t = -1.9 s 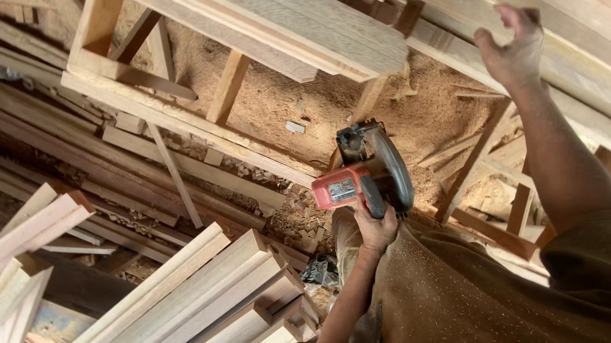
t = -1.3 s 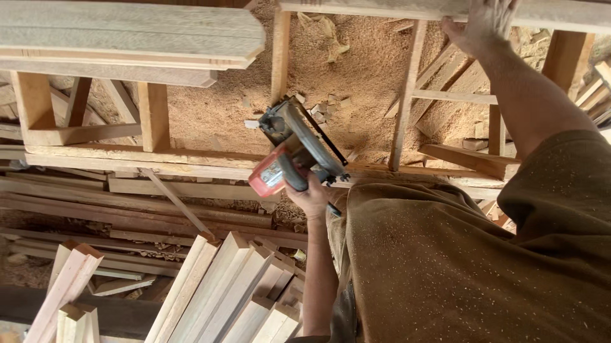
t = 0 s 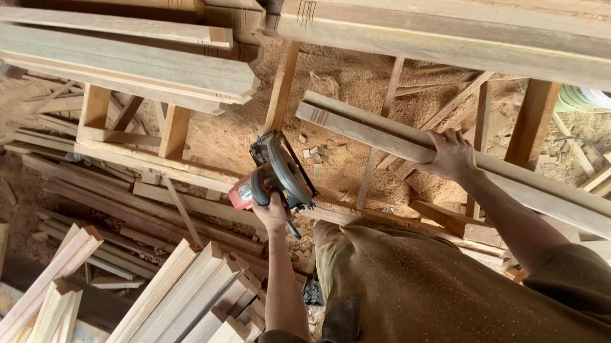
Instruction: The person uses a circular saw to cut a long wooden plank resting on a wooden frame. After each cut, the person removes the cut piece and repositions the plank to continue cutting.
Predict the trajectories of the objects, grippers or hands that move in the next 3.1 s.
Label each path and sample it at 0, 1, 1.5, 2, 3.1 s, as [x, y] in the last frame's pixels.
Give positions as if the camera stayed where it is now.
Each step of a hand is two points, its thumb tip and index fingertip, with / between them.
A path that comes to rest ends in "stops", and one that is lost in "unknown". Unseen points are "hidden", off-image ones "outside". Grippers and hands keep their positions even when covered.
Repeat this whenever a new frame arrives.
red and grey circular saw: [277, 175] [293, 187] [306, 189] [307, 188] [304, 173]
long pale wooden plank: [468, 164] [445, 190] [442, 190] hidden [443, 193]
left hand: [273, 191]/[272, 184] [285, 202]/[274, 185] [301, 203]/[291, 186] [300, 203]/[284, 183] [294, 188]/[281, 169]
right hand: [417, 172]/[427, 131] [388, 186]/[397, 144] [369, 182]/[379, 144] unknown

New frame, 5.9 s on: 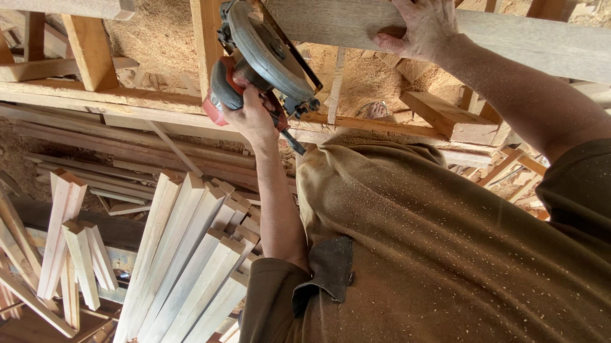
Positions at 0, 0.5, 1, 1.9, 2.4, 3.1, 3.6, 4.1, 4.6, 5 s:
red and grey circular saw: [260, 65] [226, 79] [224, 87] [227, 91] [229, 93] [227, 91] [225, 90] [235, 98] [254, 82] [261, 77]
long pale wooden plank: hidden hidden [466, 23] [597, 55] [535, 61] [490, 66] [457, 87] [457, 71] [448, 75] [448, 77]
left hand: [248, 87]/[224, 63] [215, 99]/[201, 83] [223, 112]/[213, 100] [223, 112]/[203, 89] [225, 110]/[217, 99] [224, 114]/[199, 92] [224, 113]/[208, 96] [229, 120]/[207, 97] [249, 105]/[223, 77] [255, 100]/[235, 72]

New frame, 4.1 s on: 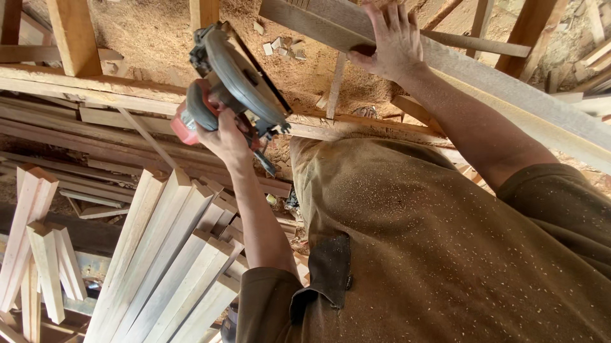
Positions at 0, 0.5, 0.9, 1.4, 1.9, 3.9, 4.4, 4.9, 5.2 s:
red and grey circular saw: [232, 91] [253, 74] [261, 69] [260, 63] [256, 50] [274, 58] [274, 50] [270, 39] [269, 35]
long pale wooden plank: [449, 74] [440, 78] [440, 80] [442, 81] [444, 80] hidden hidden [459, 51] [461, 49]
left hand: [225, 113]/[203, 88] [247, 97]/[221, 67] [254, 92]/[235, 63] [249, 89]/[225, 59] [242, 76]/[222, 49] [263, 77]/[252, 66] [262, 71]/[255, 63] [257, 65]/[250, 54] [254, 58]/[244, 43]
right hand: [353, 56]/[369, 2] [359, 39]/[373, 11] [358, 42]/[370, 14] [359, 45]/[370, 19] [358, 48]/[370, 20] unknown

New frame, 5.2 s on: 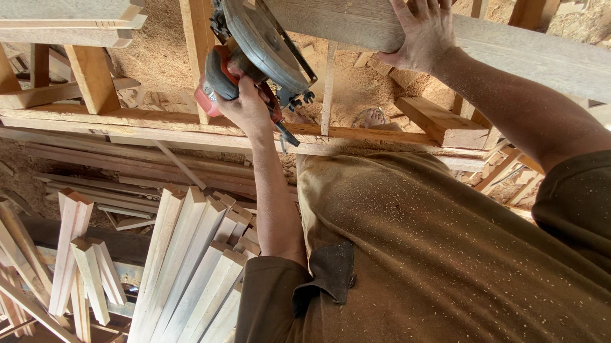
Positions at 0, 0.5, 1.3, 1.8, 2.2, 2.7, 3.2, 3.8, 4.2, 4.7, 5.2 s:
red and grey circular saw: [256, 55] [241, 38] [215, 112] [217, 106] [216, 106] [216, 102] [218, 106] [201, 116] stops
long pale wooden plank: [458, 43] [463, 41] [454, 36] [456, 24] [462, 19] [468, 7] [397, 28] [332, 68] [242, 89] [210, 71] [160, 17]
left hand: [244, 79]/[234, 65] [229, 54]/[210, 34] [215, 127]/[204, 116] [226, 124]/[213, 113] [227, 125]/[220, 115] [226, 117]/[219, 110] [226, 117]/[213, 112] [233, 137]/[215, 140] [297, 62]/[330, 33] [196, 30]/[230, 16] outside
right hand: [384, 59]/outside [385, 57]/outside [395, 39]/outside [401, 30]/outside [405, 35]/outside [451, 45]/outside [430, 57]/outside [348, 41]/outside [210, 43]/[203, 20] outside [396, 20]/[408, 24]

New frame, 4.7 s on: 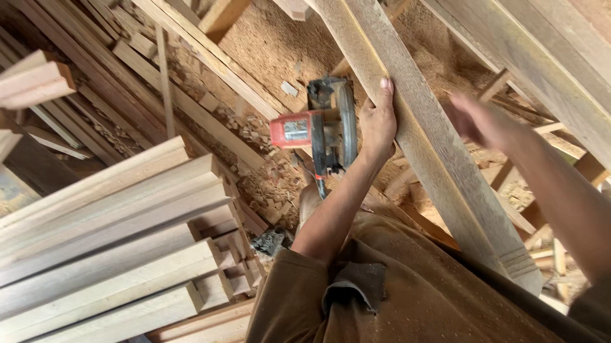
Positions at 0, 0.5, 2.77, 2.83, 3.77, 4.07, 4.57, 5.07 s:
red and grey circular saw: [321, 126] [321, 126] [330, 141] [331, 142] [347, 145] [334, 139] [359, 141] [369, 140]
long pale wooden plank: [415, 124] [386, 62] outside outside outside hidden hidden hidden
long pale wooden plank: [525, 81] [525, 81] hidden [541, 163] [491, 211] [477, 225] [466, 211] [468, 217]
left hand: [386, 83]/[396, 90] [336, 8]/[345, 26] [296, 132]/[291, 129] [296, 133]/[293, 128] [311, 142]/[320, 129] [317, 144]/[312, 144] [341, 145]/[331, 122] [354, 142]/[346, 121]
right hand: [459, 104]/[463, 124] [488, 174]/[482, 179] unknown

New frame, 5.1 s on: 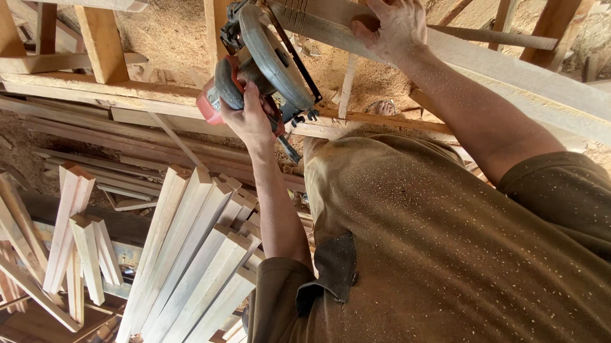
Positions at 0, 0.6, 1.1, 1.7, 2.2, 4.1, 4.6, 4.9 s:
red and grey circular saw: [260, 71] [262, 65] [260, 52] [249, 41] [245, 68] [268, 55] [258, 39] [242, 43]
long pale wooden plank: [453, 65] [453, 66] [457, 67] [459, 67] [464, 62] hidden [473, 40] [473, 32]
left hand: [249, 85]/[231, 67] [247, 82]/[225, 61] [242, 74]/[225, 55] [233, 58]/[216, 37] [230, 89]/[214, 69] [251, 75]/[233, 53] [241, 54]/[226, 34] [231, 64]/[211, 42]
right hand: [358, 26]/outside [359, 26]/[368, 8] [358, 30]/[376, 17] [357, 33]/[376, 16] [414, 70]/[400, 25] unknown

